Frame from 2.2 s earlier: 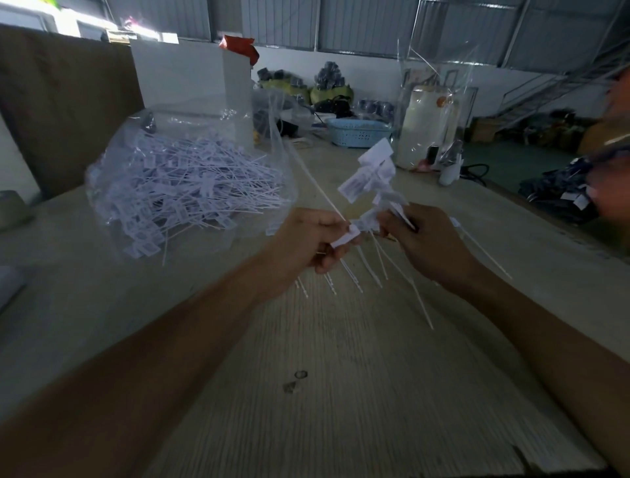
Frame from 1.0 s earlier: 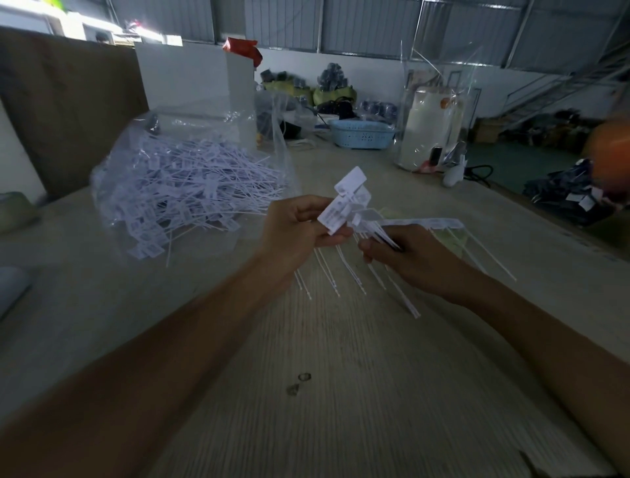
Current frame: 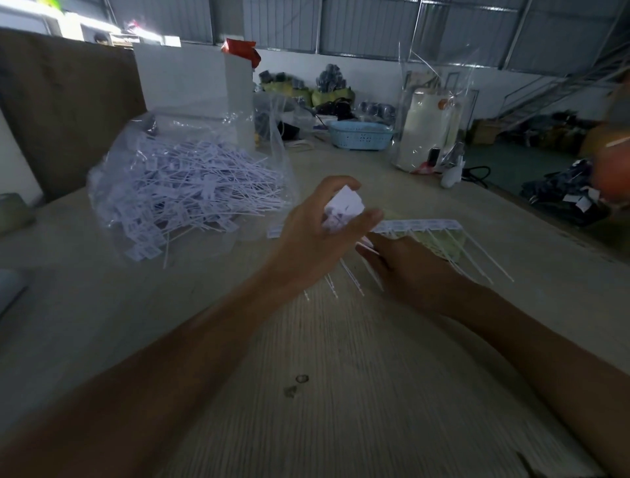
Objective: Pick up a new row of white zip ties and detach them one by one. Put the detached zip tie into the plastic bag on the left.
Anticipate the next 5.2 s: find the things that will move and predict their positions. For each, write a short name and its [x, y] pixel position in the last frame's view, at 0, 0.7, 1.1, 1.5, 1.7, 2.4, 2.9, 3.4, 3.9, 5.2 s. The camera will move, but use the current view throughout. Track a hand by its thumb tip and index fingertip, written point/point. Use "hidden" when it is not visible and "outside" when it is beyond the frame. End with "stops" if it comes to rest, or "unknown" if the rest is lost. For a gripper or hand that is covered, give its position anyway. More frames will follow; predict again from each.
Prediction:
bunch of white zip ties: [346, 212] [336, 229] [345, 190] [369, 156] [333, 178] [251, 134] [240, 153] hidden hidden hidden
row of white zip ties: [389, 228] [389, 228] [389, 228] [389, 228] [389, 228] [389, 228] [389, 228] [389, 228] [354, 230] [348, 213]
left hand: [377, 208]/[359, 187] [327, 187]/[317, 205] [331, 206]/[306, 182] [277, 206]/[282, 211] [268, 224]/[272, 219] [281, 234]/[287, 224] [281, 234]/[283, 223] [261, 218]/[261, 220] [266, 213]/[265, 201] [295, 191]/[296, 188]
right hand: [359, 246]/[356, 243] [344, 248]/[352, 260] [388, 221]/[389, 238] [402, 205]/[405, 220] [379, 200]/[383, 216] [259, 159]/[258, 163] [242, 159]/[260, 146] [330, 192]/[325, 193] [389, 238]/[379, 232] [403, 219]/[406, 231]

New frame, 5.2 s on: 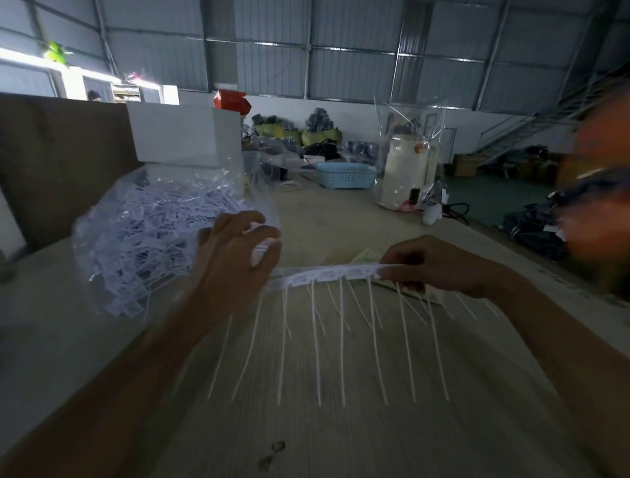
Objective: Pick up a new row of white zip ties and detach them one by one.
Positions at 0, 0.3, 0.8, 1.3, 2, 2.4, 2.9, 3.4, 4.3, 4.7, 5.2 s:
row of white zip ties: [315, 277] [255, 296] [237, 310] [236, 314] [239, 314] [239, 311] [236, 305] [236, 304] [239, 315] [241, 316] [235, 314]
bunch of white zip ties: hidden hidden hidden hidden hidden [414, 257] [384, 329] [382, 324] [356, 266] [360, 272] [364, 278]
left hand: [273, 243]/[276, 239] [348, 297]/[355, 272] [335, 290]/[332, 285] [337, 289]/[335, 303] [346, 302]/[334, 297] [344, 289]/[335, 287] [348, 286]/[347, 269] [333, 288]/[330, 280] [336, 294]/[339, 307] [345, 292]/[350, 285] [320, 297]/[346, 277]
right hand: [379, 268]/[384, 278] [364, 282]/[358, 282] [360, 280]/[355, 287] [366, 275]/[357, 283] [361, 280]/[357, 275] [406, 255]/[398, 252] [349, 281]/[354, 302] [350, 278]/[346, 296] [354, 284]/[348, 285] [354, 282]/[342, 256] [360, 281]/[352, 283]

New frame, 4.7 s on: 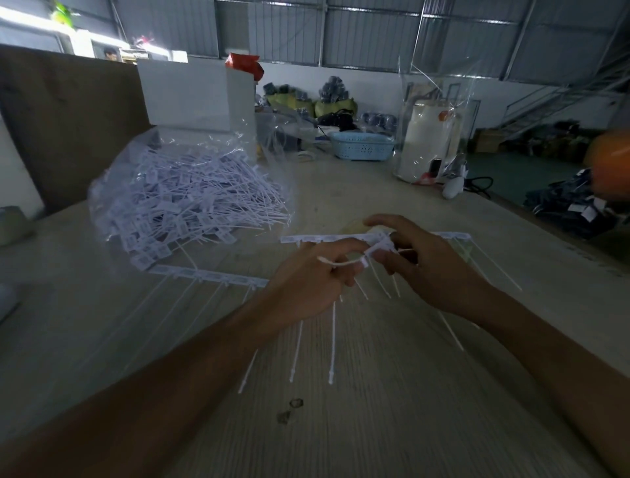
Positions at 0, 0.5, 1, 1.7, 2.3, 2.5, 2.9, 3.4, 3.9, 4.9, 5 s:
row of white zip ties: [256, 283] [249, 281] [260, 277] [262, 281] [258, 276] [261, 278] [258, 280] [259, 273] [257, 273] [343, 241] [344, 242]
bunch of white zip ties: [382, 239] [386, 245] [389, 233] [383, 236] [384, 231] [378, 228] [383, 227] [374, 238] [384, 228] [396, 215] [390, 215]
left hand: [366, 258]/[370, 252] [339, 264]/[367, 244] [356, 251]/[363, 236] [367, 262]/[360, 248] [348, 251]/[355, 252] [347, 252]/[354, 269] [351, 256]/[369, 237] [348, 241]/[366, 223] [348, 248]/[362, 234] [351, 243]/[353, 211] [352, 255]/[353, 224]
right hand: [375, 249]/[363, 222] [382, 248]/[372, 250] [387, 240]/[387, 256] [369, 240]/[375, 269] [377, 241]/[383, 266] [376, 246]/[379, 254] [380, 236]/[378, 262] [371, 246]/[362, 275] [383, 236]/[379, 256] [394, 224]/[386, 248] [389, 227]/[384, 251]

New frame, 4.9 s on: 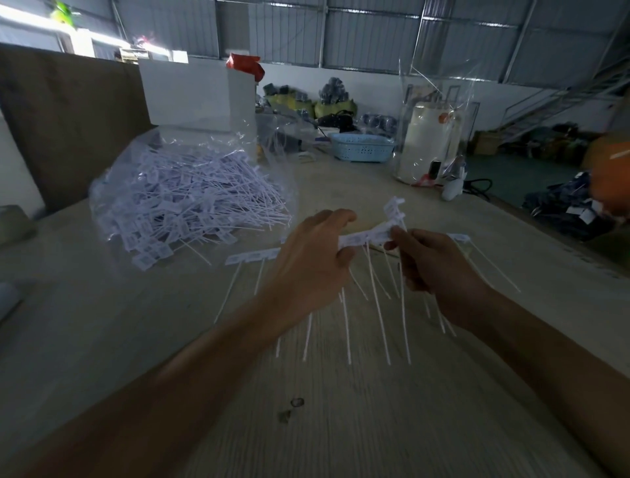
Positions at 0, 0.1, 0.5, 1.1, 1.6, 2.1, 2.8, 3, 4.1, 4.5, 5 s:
row of white zip ties: [343, 241] [344, 242] [336, 251] [263, 275] [340, 252] [339, 245] [343, 247] [346, 246] [343, 254] [346, 250] [343, 255]
bunch of white zip ties: [396, 216] [390, 215] [381, 218] [384, 218] [390, 218] [396, 209] [386, 221] [386, 220] [391, 219] [388, 221] [382, 225]
left hand: [351, 243]/[353, 211] [352, 255]/[353, 225] [352, 255]/[348, 244] [354, 247]/[352, 255] [360, 258]/[352, 248] [362, 249]/[353, 240] [356, 251]/[353, 242] [355, 246]/[353, 242] [373, 260]/[371, 240] [361, 252]/[368, 232] [368, 256]/[362, 240]
right hand: [394, 225]/[385, 248] [389, 227]/[383, 251] [379, 230]/[376, 255] [379, 235]/[381, 255] [382, 232]/[384, 257] [389, 220]/[378, 246] [376, 236]/[375, 265] [378, 234]/[379, 263] [384, 226]/[380, 255] [385, 234]/[380, 260] [368, 242]/[379, 269]

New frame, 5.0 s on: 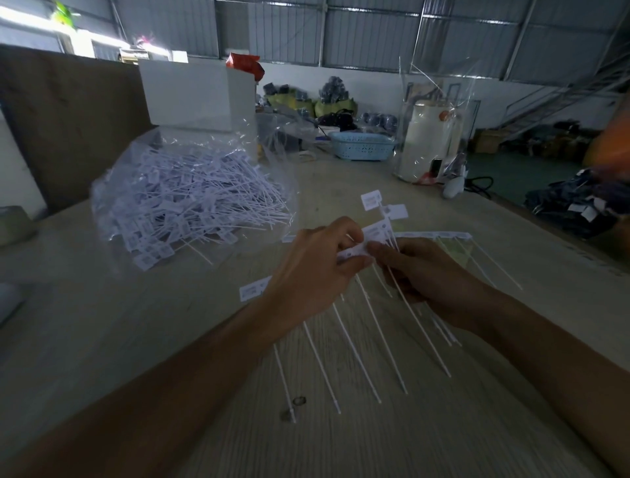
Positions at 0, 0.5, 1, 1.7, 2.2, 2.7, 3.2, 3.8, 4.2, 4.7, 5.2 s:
row of white zip ties: [345, 254] [352, 244] [350, 243] [343, 249] [345, 253] [349, 246] [357, 248] [354, 244] [356, 244] [355, 256] [350, 255]
bunch of white zip ties: [384, 224] [391, 219] [382, 219] [386, 214] [378, 217] [395, 218] [389, 215] [386, 218] [389, 220] [387, 223] [380, 223]
left hand: [370, 255]/[363, 239] [352, 243]/[357, 235] [347, 244]/[357, 257] [362, 250]/[363, 241] [376, 258]/[356, 237] [358, 253]/[367, 229] [354, 246]/[364, 237] [354, 239]/[362, 236] [355, 240]/[359, 247] [377, 267]/[374, 235] [374, 268]/[358, 248]
right hand: [370, 241]/[381, 267] [380, 231]/[388, 259] [371, 236]/[364, 253] [382, 226]/[389, 250] [373, 230]/[371, 260] [378, 230]/[387, 260] [377, 236]/[374, 249] [375, 234]/[370, 248] [375, 239]/[391, 264] [380, 241]/[387, 267] [371, 240]/[390, 268]

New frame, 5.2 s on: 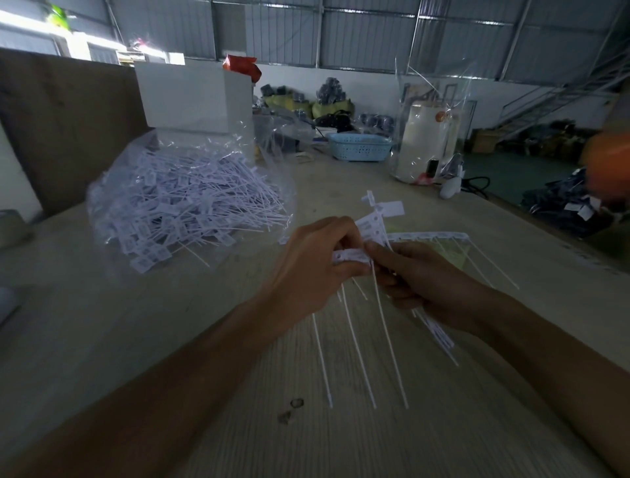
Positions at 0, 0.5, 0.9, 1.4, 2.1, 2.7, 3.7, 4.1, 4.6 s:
row of white zip ties: [346, 256] [346, 245] [344, 246] [353, 244] [346, 247] [346, 252] [356, 238] [359, 236] [360, 234]
bunch of white zip ties: [376, 225] [389, 218] [378, 224] [380, 225] [392, 219] [378, 226] [389, 218] stops
left hand: [371, 269]/[354, 250] [348, 252]/[355, 231] [358, 252]/[349, 241] [358, 241]/[358, 233] [362, 258]/[360, 243] [369, 259]/[354, 248] [346, 232]/[349, 253] [350, 231]/[362, 240] [357, 237]/[361, 218]
right hand: [367, 241]/[386, 269] [381, 231]/[388, 256] [371, 232]/[378, 271] [373, 233]/[376, 266] [385, 232]/[390, 263] [364, 241]/[385, 273] [374, 241]/[384, 262] [383, 233]/[391, 257] [384, 229]/[374, 266]

